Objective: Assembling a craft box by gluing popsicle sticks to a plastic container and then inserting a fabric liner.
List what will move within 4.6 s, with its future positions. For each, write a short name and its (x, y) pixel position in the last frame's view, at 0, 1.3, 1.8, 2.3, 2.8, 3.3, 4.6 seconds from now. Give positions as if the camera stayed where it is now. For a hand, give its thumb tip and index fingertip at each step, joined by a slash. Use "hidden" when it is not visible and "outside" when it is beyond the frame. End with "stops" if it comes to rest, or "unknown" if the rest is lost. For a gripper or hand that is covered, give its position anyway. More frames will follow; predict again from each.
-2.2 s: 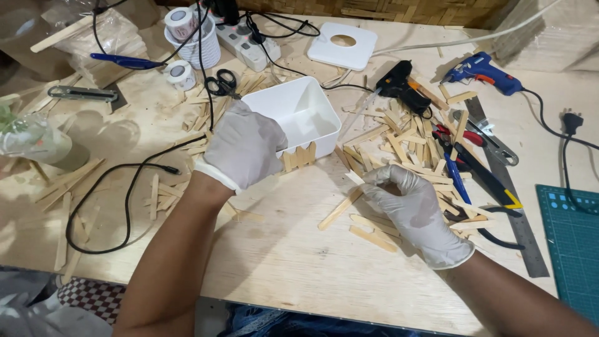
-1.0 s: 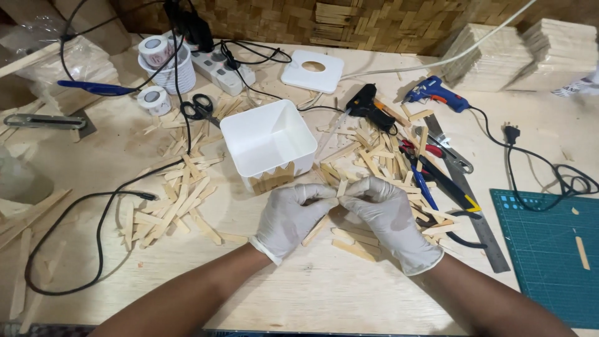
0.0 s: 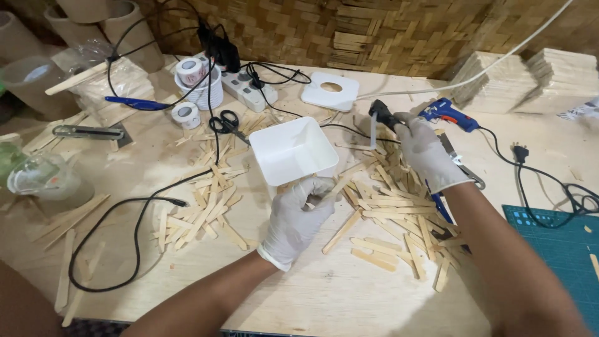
black hot glue gun: (385, 115) (380, 170) (374, 176) (376, 177) (372, 182) stops
wooden popsicle stick: (339, 186) (318, 167) (322, 170) (324, 169) (325, 174) stops
left hand: (334, 200)/(334, 187) (315, 177)/(313, 167) (320, 181)/(318, 173) (325, 182)/(321, 175) (326, 183)/(322, 176) stops
right hand: (395, 136)/(393, 127) (383, 191)/(381, 186) (379, 192)/(383, 203) (384, 194)/(384, 205) (370, 202)/(371, 198) (372, 197)/(374, 201) (370, 193)/(373, 201)

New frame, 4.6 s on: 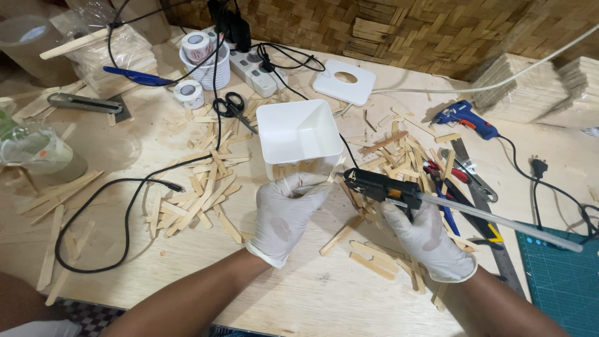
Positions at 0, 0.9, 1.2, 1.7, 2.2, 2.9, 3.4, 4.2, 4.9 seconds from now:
white plastic container: (299, 138) (299, 138) (299, 138) (299, 138) (299, 138) (299, 138) (304, 134) (330, 174) (331, 182)
black hot glue gun: (383, 187) (377, 188) (408, 144) (401, 114) (407, 121) stops
wooden popsicle stick: (333, 174) (330, 172) (331, 167) (333, 168) (352, 183) (356, 193) (404, 169) (362, 200) (354, 200)
left hand: (332, 186)/(330, 179) (331, 186)/(325, 176) (326, 186)/(323, 173) (329, 182)/(325, 166) (348, 196)/(344, 186) (359, 206)/(355, 199) (317, 184)/(317, 132) (349, 220)/(344, 192) (350, 224)/(350, 200)
right hand: (378, 197)/(381, 207) (368, 203)/(372, 200) (401, 162)/(402, 168) (401, 129)/(420, 121) (346, 195)/(348, 188) (344, 203)/(350, 195) (394, 177)/(395, 171) (370, 200)/(375, 196) (375, 194)/(366, 189)

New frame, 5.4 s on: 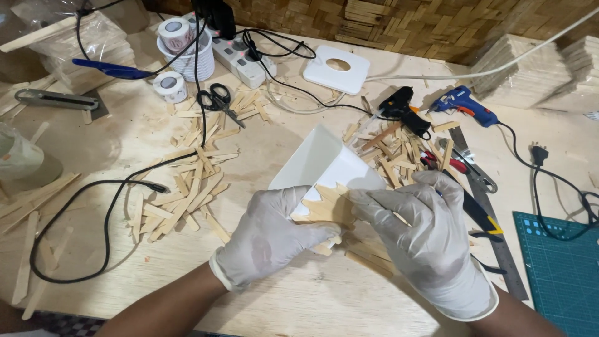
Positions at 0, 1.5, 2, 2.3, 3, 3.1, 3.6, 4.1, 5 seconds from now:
white plastic container: (323, 181) (321, 186) (326, 187) (327, 187) (267, 140) (265, 147) (268, 144) stops
left hand: (342, 229)/(343, 203) (340, 237)/(341, 208) (339, 231)/(342, 200) (337, 233)/(339, 213) (288, 191)/(280, 176) (284, 194)/(275, 178) (286, 189)/(282, 168) (343, 224)/(351, 209) (338, 225)/(337, 219)
right hand: (374, 194)/(357, 190) (373, 192)/(351, 198) (365, 191)/(352, 197) (382, 192)/(360, 202) (393, 173)/(407, 180) (401, 171)/(403, 171) (381, 199)/(383, 194) (409, 208)/(411, 203) (365, 257)/(373, 243)

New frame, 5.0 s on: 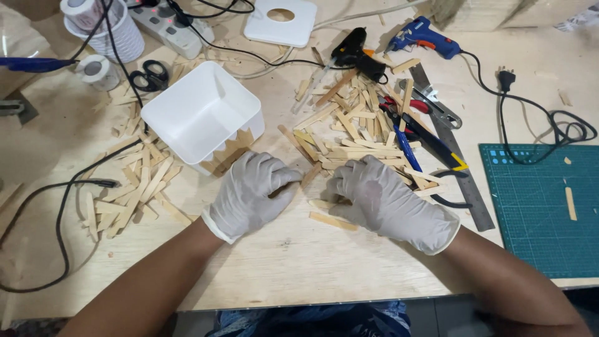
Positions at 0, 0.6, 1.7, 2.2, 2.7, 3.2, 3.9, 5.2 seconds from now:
white plastic container: (204, 118) (204, 118) (268, 132) (260, 149) (262, 148) (262, 143) (256, 125) (213, 110)
wooden popsicle stick: (328, 207) (326, 179) (283, 128) (277, 141) (268, 139) (265, 138) (289, 138) (308, 125)
left hand: (294, 188)/(293, 182) (276, 170)/(279, 162) (284, 169)/(292, 129) (273, 175)/(292, 137) (272, 178)/(298, 108) (272, 174)/(295, 122) (271, 157)/(274, 125) (246, 148)/(240, 112)
right hand: (331, 215)/(338, 200) (325, 182)/(329, 162) (297, 139)/(299, 121) (293, 147)/(308, 139) (285, 137)/(314, 162) (296, 142)/(297, 133) (295, 146)/(316, 135) (312, 132)/(311, 124)

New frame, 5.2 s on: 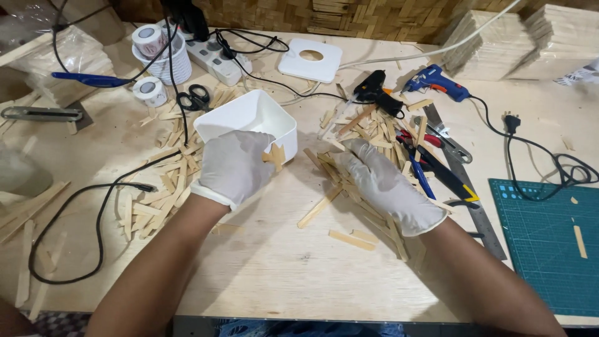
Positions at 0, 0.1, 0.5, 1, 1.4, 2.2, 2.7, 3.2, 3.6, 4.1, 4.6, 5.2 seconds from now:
black hot glue gun: (375, 92) (375, 92) (375, 92) (375, 92) (370, 87) (398, 71) (372, 107) (360, 142) (354, 146) stops
wooden popsicle stick: (338, 146) (337, 146) (320, 163) (313, 175) (334, 174) (331, 176) (324, 171) (313, 164) (310, 167) stops
left hand: (273, 166)/(270, 133) (271, 165)/(269, 133) (306, 165)/(298, 155) (304, 173)/(307, 183) (311, 181)/(312, 191) (315, 182)/(315, 192) (309, 179)/(312, 184) (301, 171)/(301, 176) stops
right hand: (338, 154)/(336, 147) (351, 151)/(345, 147) (327, 165)/(322, 155) (325, 172)/(311, 159) (365, 103)/(382, 70) (399, 86)/(399, 69) (365, 122)/(369, 115) (353, 158)/(357, 151) (343, 167)/(354, 163) (343, 163)/(346, 152) (345, 162)/(348, 152) (346, 165)/(352, 156)

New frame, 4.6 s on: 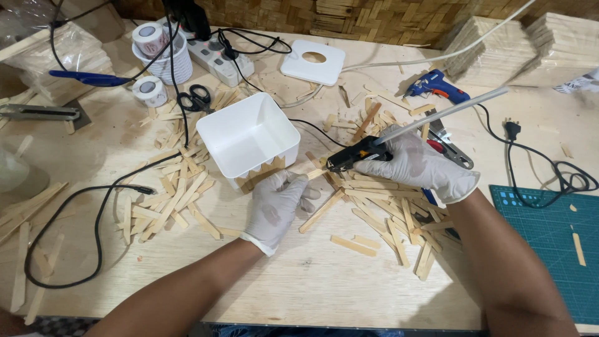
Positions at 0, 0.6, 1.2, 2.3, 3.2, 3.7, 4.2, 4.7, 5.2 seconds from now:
white plastic container: (248, 139) (248, 139) (248, 139) (248, 139) (248, 139) (248, 139) (248, 139) (255, 134) (291, 132)
black hot glue gun: (358, 153) (358, 153) (359, 153) (370, 119) (371, 86) (381, 92) stops
wooden popsicle stick: (316, 173) (317, 173) (317, 173) (324, 168) (342, 177) (342, 193) (350, 192) (357, 165) (366, 150)
left hand: (309, 177)/(308, 183) (307, 177)/(307, 184) (309, 176)/(308, 182) (307, 175)/(305, 183) (321, 183)/(322, 190) (315, 188)/(318, 187) (327, 183)/(331, 170) (284, 183)/(277, 149) (321, 169)/(319, 147)
right hand: (353, 168)/(356, 158) (354, 171)/(360, 161) (353, 170)/(358, 160) (362, 146)/(367, 141) (369, 101)/(393, 90) (365, 194)/(360, 188) (362, 209)/(354, 196) (368, 182)/(363, 176) (367, 179)/(371, 161)

